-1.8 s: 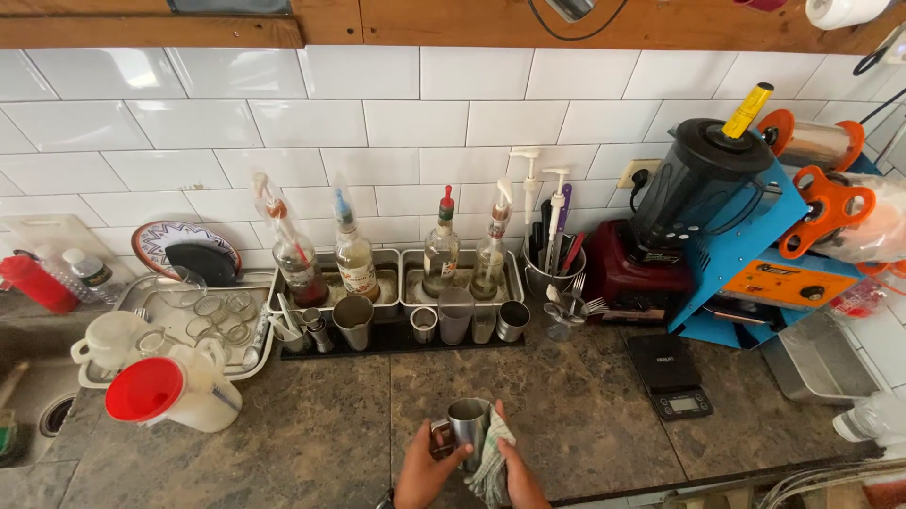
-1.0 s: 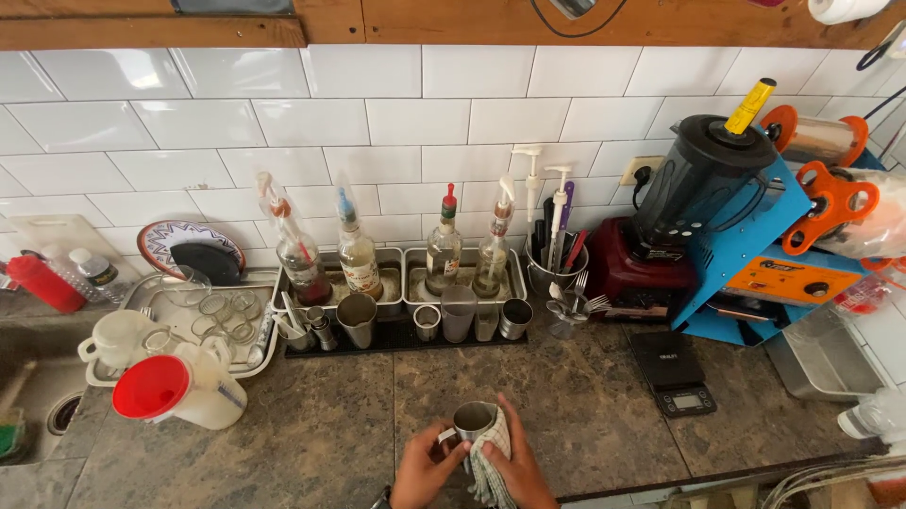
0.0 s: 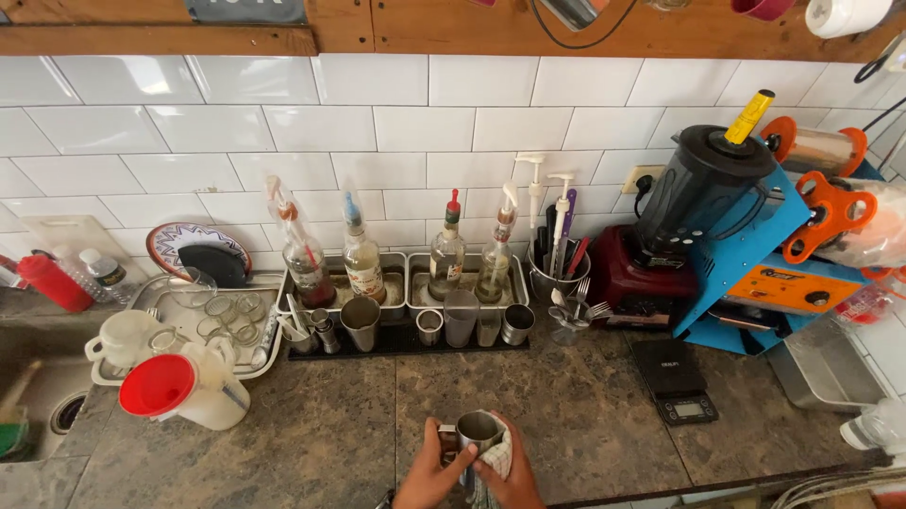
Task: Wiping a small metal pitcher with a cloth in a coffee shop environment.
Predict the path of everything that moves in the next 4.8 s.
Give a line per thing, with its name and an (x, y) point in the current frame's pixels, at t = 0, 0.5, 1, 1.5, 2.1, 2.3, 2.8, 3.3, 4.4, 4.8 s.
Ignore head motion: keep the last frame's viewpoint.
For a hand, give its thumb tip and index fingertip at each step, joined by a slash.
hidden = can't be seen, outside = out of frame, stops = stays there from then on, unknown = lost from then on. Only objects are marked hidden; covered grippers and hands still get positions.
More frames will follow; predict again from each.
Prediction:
small metal pitcher: (477, 436) (473, 460) (477, 465) (451, 461) (430, 480) (422, 477) (450, 443) (456, 449) (467, 452) (470, 459)
white and green checked cloth: (494, 460) (498, 468) (502, 480) (473, 507) (462, 497) (456, 486) (475, 465) (481, 452) (498, 470) (502, 475)
left hand: (471, 447)/(450, 426) (472, 456)/(454, 439) (476, 462)/(459, 440) (447, 461)/(432, 452) (426, 500)/(420, 452) (421, 491)/(415, 469) (446, 453)/(443, 430) (450, 445)/(452, 435) (472, 464)/(454, 432) (481, 474)/(459, 440)
right hand: (476, 455)/(492, 411) (502, 445)/(487, 439) (508, 446)/(492, 446) (480, 468)/(468, 468) (467, 479)/(465, 450) (450, 475)/(463, 439) (472, 462)/(486, 430) (459, 467)/(477, 413) (499, 449)/(484, 457) (500, 442)/(477, 446)

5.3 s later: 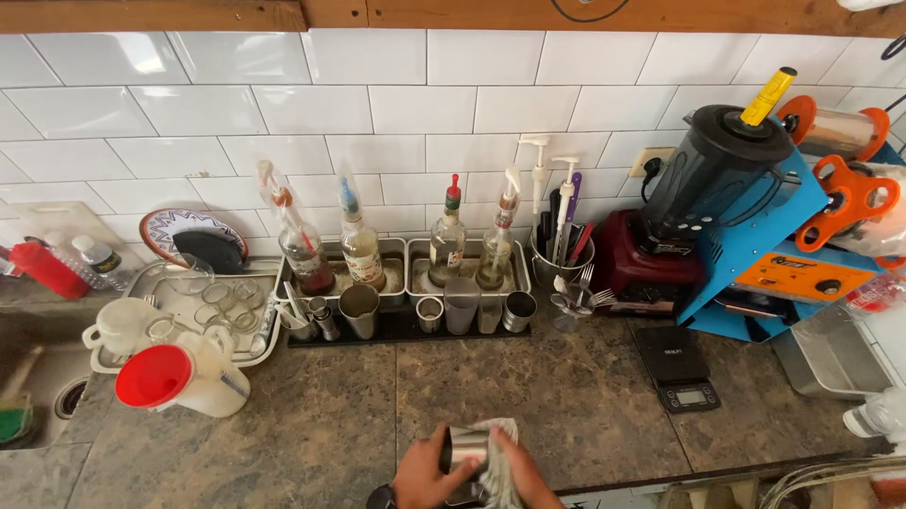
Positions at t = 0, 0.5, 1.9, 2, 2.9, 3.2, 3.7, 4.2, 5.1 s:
small metal pitcher: (467, 450) (465, 454) (468, 472) (468, 473) (467, 472) (468, 471) (474, 473) (474, 473) (486, 477)
white and green checked cloth: (500, 461) (496, 464) (503, 479) (503, 479) (496, 475) (495, 478) (511, 481) (509, 481) (516, 478)
left hand: (477, 458)/(459, 447) (473, 460)/(463, 449) (483, 488)/(474, 449) (482, 485)/(477, 443) (482, 494)/(485, 426) (482, 494)/(484, 429) (483, 491)/(487, 427) (482, 499)/(486, 436) (491, 465)/(501, 433)
right hand: (497, 430)/(472, 432) (479, 469)/(473, 443) (499, 476)/(481, 447) (499, 472)/(484, 448) (488, 471)/(473, 442) (490, 464)/(474, 448) (501, 438)/(481, 448) (505, 467)/(492, 456) (499, 453)/(486, 454)

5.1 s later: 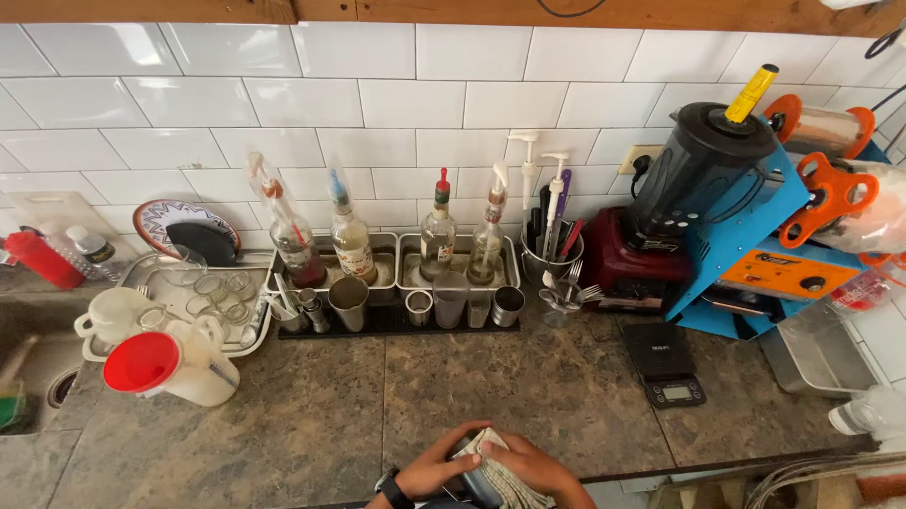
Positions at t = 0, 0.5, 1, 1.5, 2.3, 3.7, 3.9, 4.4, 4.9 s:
small metal pitcher: (474, 468) (481, 451) (474, 428) (463, 448) (453, 430) (462, 424) (451, 415) (437, 412) (430, 416)
white and green checked cloth: (504, 469) (519, 469) (504, 444) (489, 452) (488, 462) (493, 457) (490, 460) (485, 460) (478, 454)
left hand: (479, 455)/(491, 425) (475, 440)/(471, 416) (472, 438)/(470, 414) (472, 447)/(464, 420) (462, 430)/(443, 409) (472, 428)/(454, 403) (457, 409)/(437, 389) (440, 406)/(423, 392) (443, 421)/(421, 400)
right hand: (488, 445)/(475, 447) (515, 437)/(498, 453) (505, 419)/(495, 415) (483, 432)/(476, 407) (477, 445)/(476, 453) (492, 427)/(484, 450) (485, 436)/(486, 455) (481, 433)/(486, 460) (474, 422)/(468, 443)

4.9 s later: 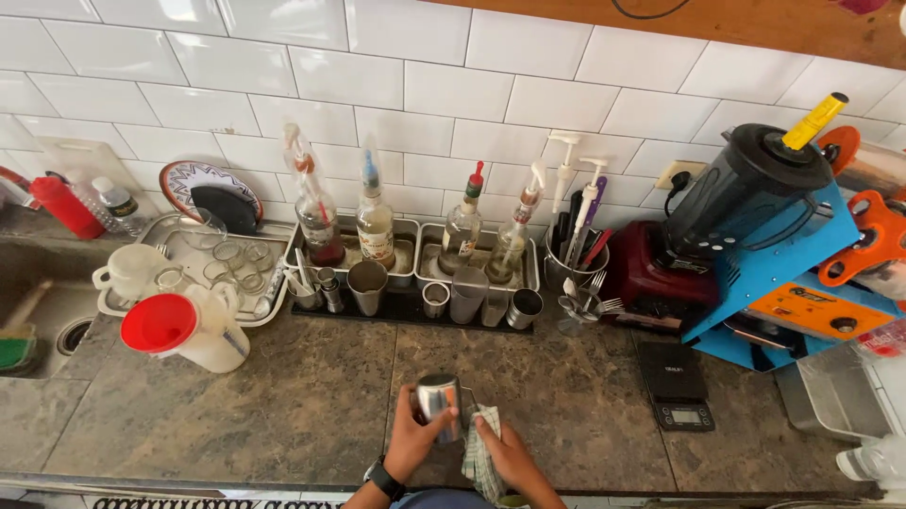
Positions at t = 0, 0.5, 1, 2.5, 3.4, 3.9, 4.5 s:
small metal pitcher: (439, 406) (448, 398) (448, 396) (464, 418) (479, 443) (494, 440) (488, 430)
white and green checked cloth: (483, 450) (484, 450) (487, 451) (501, 451) (539, 432) (550, 427) (512, 435)
left hand: (451, 413)/(430, 389) (467, 422)/(433, 374) (467, 416)/(435, 376) (479, 429)/(459, 390) (490, 460)/(467, 416) (506, 456)/(482, 413) (500, 452)/(487, 410)
right hand: (482, 417)/(473, 437) (487, 418)/(480, 445) (484, 421)/(494, 453) (494, 435)/(489, 428) (558, 419)/(546, 413) (569, 420)/(561, 410) (506, 449)/(508, 393)

